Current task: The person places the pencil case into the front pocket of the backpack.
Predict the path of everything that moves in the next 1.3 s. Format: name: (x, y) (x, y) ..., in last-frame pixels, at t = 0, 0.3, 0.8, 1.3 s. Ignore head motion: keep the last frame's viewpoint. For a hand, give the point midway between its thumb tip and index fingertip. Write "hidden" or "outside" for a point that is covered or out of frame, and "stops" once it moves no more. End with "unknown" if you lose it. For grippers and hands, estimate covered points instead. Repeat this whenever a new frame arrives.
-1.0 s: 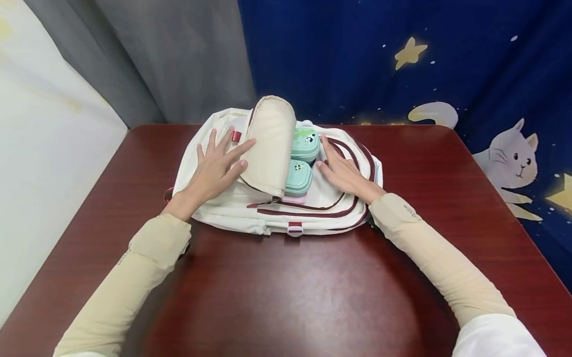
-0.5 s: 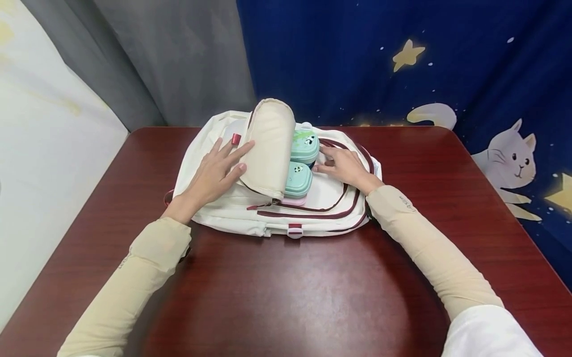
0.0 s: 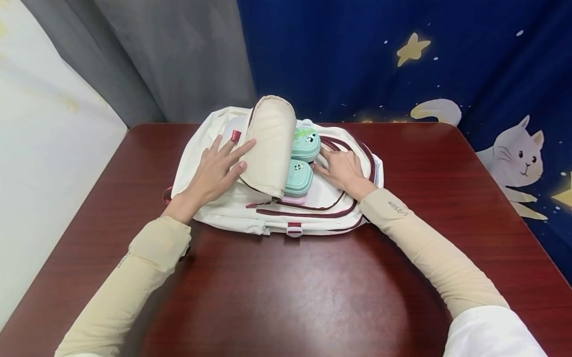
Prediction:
right hand: (309, 154) (313, 149) (319, 137) (324, 133)

